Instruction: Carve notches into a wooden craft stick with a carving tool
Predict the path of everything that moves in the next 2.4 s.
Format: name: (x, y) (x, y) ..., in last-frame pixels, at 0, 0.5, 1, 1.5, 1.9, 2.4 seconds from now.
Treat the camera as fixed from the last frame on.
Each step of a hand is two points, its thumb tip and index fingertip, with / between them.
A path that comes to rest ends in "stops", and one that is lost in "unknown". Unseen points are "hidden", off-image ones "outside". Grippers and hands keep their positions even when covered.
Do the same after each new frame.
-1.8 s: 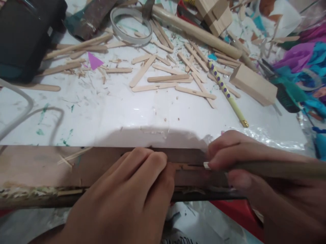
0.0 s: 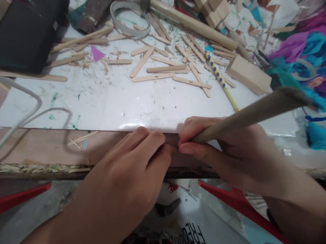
wooden-handled carving tool: (239, 119) (199, 101) (210, 105) (208, 103) (252, 150) (234, 157)
left hand: (160, 162)/(165, 165) (161, 158)/(169, 160) (160, 160)/(170, 159) unknown
right hand: (177, 144)/(181, 151) (171, 129)/(175, 135) (170, 134)/(178, 144) (173, 135)/(189, 145) (198, 151)/(203, 146) (201, 157)/(200, 153)

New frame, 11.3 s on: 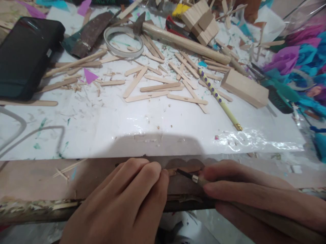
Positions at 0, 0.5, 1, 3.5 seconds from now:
left hand: (155, 188)/(165, 178) (154, 192)/(163, 181) (157, 189)/(170, 178) (166, 209)/(168, 184)

